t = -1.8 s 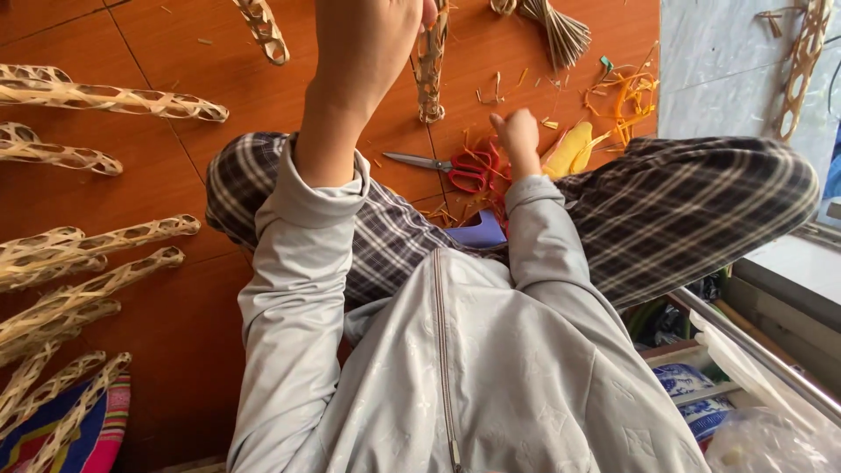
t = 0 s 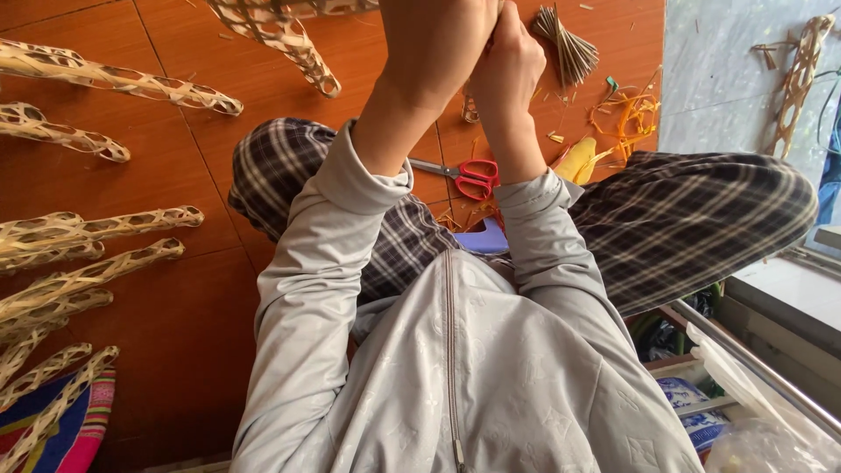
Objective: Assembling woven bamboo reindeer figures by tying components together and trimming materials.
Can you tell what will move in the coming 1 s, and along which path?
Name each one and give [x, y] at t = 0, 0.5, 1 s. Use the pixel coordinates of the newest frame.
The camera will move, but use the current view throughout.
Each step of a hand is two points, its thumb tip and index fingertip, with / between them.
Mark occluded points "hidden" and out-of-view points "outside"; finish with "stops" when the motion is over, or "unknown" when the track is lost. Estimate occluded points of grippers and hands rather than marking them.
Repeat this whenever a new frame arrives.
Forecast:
woven bamboo reindeer figure: [309, 16] outside outside
right hand: [488, 20]/[500, 25] [464, 61]/[463, 54] [459, 47]/[466, 37]

